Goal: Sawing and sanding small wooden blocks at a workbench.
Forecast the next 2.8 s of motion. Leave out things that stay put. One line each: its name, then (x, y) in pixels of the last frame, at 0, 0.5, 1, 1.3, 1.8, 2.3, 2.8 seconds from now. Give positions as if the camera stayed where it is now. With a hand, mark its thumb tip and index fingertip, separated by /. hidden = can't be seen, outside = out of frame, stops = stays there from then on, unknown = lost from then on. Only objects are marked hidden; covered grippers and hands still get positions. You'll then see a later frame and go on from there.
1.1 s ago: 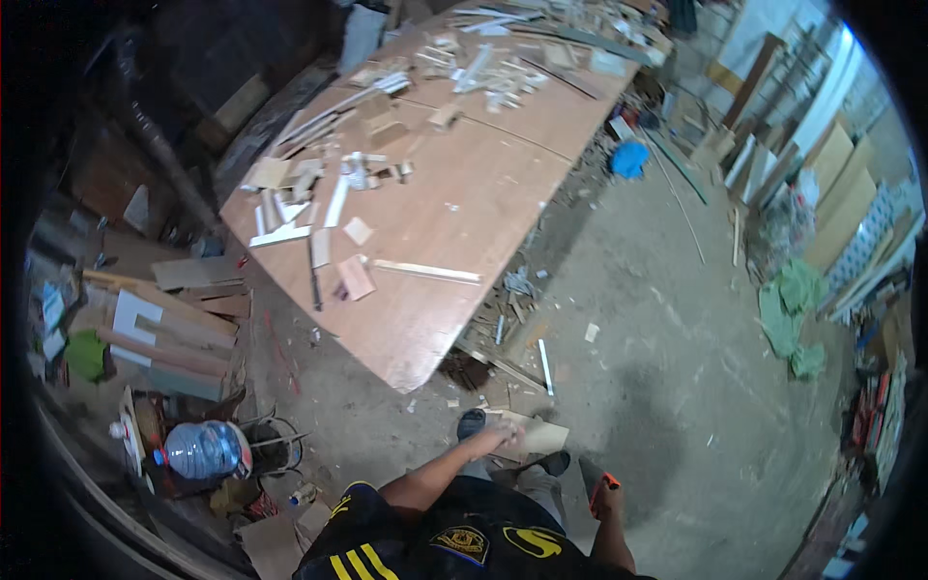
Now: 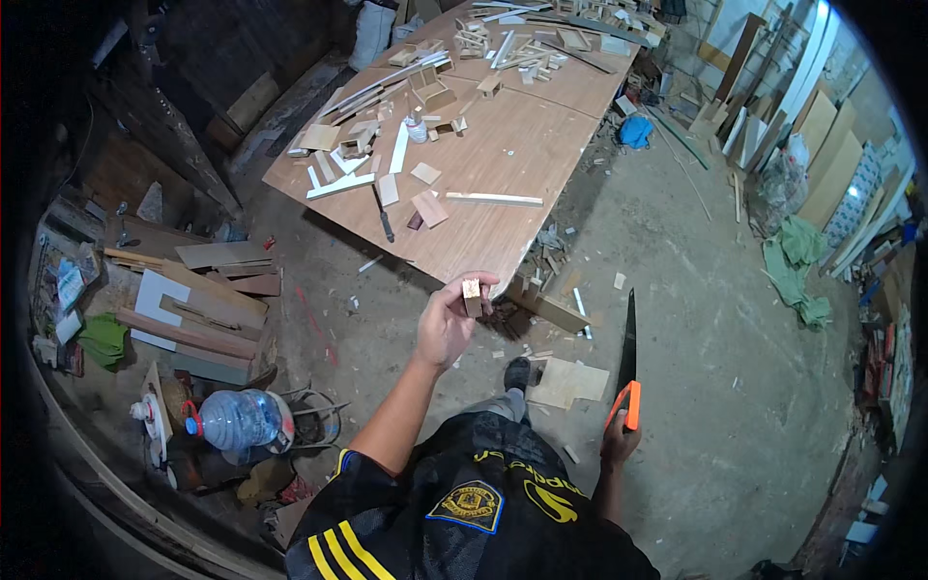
hand saw with orange handle: (629, 368) (584, 325) (489, 210) (478, 180) (497, 151) (501, 142) (493, 146)
small wooden block: (471, 297) (398, 316) (293, 276) (292, 258) (315, 225) (330, 206) (333, 192)
left hand: (452, 284)/(489, 283) (399, 300)/(412, 299) (287, 260)/(304, 262) (283, 244)/(300, 248) (311, 211)/(326, 218) (335, 200)/(341, 203) (340, 186)/(345, 189)
right hand: (621, 409)/(617, 416) (585, 389)/(589, 393) (504, 273)/(510, 267) (500, 241)/(500, 227) (503, 207)/(503, 197) (494, 200)/(495, 193) (428, 237)/(432, 213)

